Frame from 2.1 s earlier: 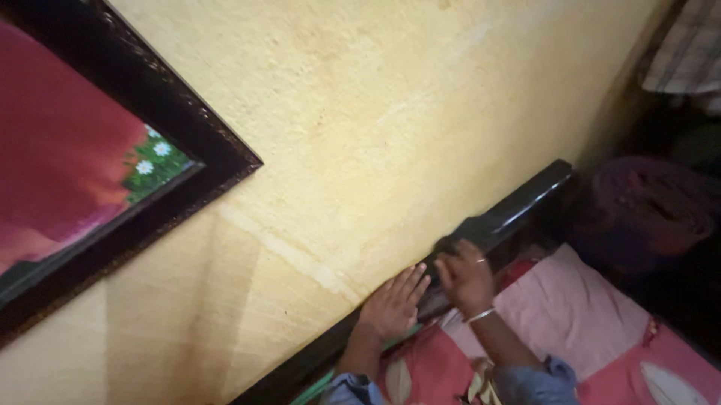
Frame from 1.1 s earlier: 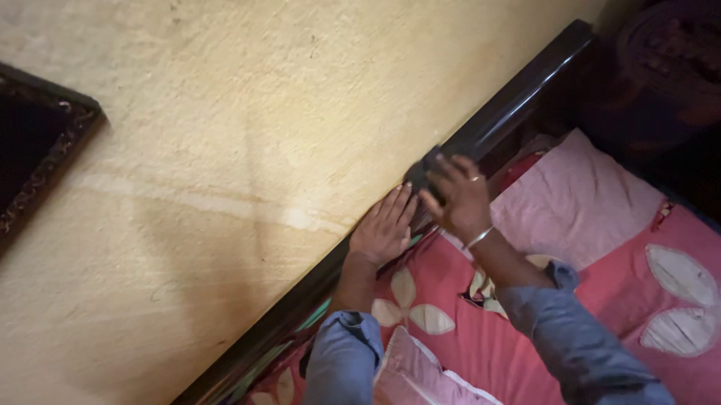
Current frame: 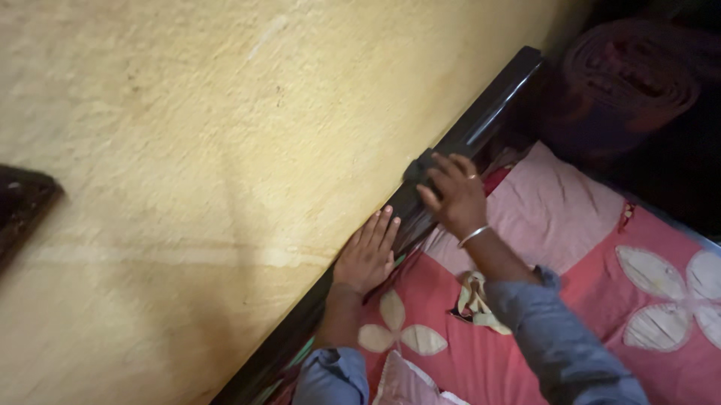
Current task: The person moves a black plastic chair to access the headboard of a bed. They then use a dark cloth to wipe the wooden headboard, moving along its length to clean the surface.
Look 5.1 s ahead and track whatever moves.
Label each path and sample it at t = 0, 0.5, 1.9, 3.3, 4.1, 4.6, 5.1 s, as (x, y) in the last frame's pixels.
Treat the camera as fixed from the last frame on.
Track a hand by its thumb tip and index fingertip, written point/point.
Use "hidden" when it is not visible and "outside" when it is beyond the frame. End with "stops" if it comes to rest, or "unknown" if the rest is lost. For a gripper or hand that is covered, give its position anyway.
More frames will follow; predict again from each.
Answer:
dark wiping cloth: (422, 169) (531, 54) (531, 64) (504, 93) (512, 117) (525, 100) (498, 136)
right hand: (424, 186)/(433, 170) (520, 78)/(535, 63) (510, 90)/(534, 68) (475, 121)/(496, 102) (504, 125)/(518, 122) (522, 91)/(525, 84) (501, 126)/(510, 114)

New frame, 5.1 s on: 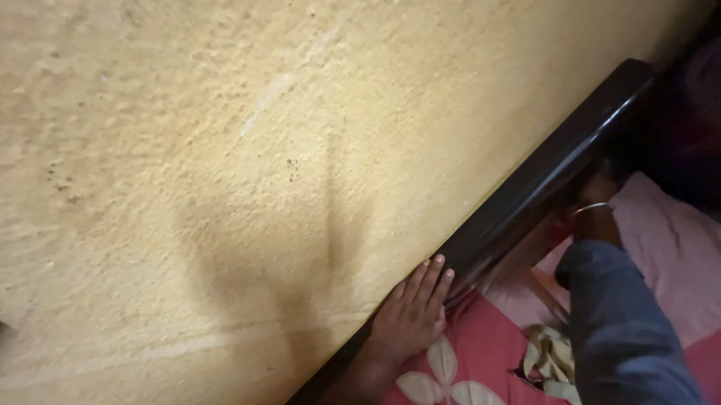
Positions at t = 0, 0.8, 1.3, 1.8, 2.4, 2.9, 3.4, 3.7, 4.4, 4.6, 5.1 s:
dark wiping cloth: (591, 169) (534, 223) (549, 194) hidden hidden (520, 229) (487, 252) (508, 238) (444, 312) (456, 296) (503, 243)
right hand: (595, 155)/(609, 140) (532, 220)/(530, 210) (537, 201)/(544, 188) (541, 187)/(532, 191) (546, 189)/(534, 182) (537, 230)/(525, 219) (481, 255)/(502, 245) (494, 241)/(507, 235) (439, 303)/(442, 296) (455, 287)/(459, 276) (518, 225)/(499, 216)

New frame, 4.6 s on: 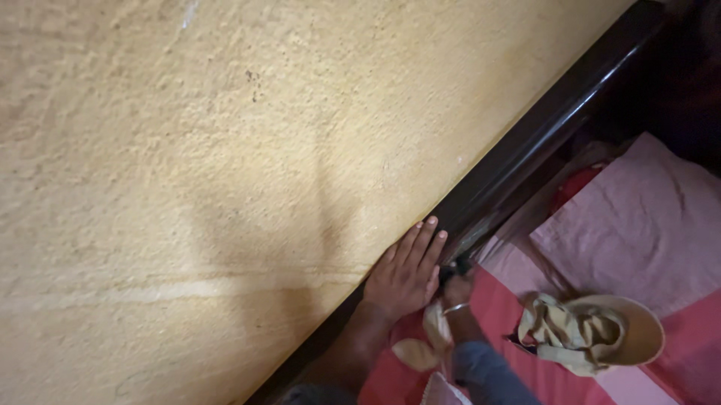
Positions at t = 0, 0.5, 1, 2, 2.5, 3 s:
dark wiping cloth: (456, 268) (505, 215) (501, 219) (620, 155) (497, 235) (503, 232)
left hand: (435, 266)/(439, 228) (437, 263)/(442, 226) (440, 272)/(444, 234) (438, 273)/(445, 237) (440, 269)/(446, 232) (443, 278)/(452, 239)
right hand: (455, 258)/(459, 248) (522, 195)/(501, 187) (490, 222)/(502, 211) (544, 160)/(536, 157) (496, 228)/(504, 219) (496, 233)/(502, 228)

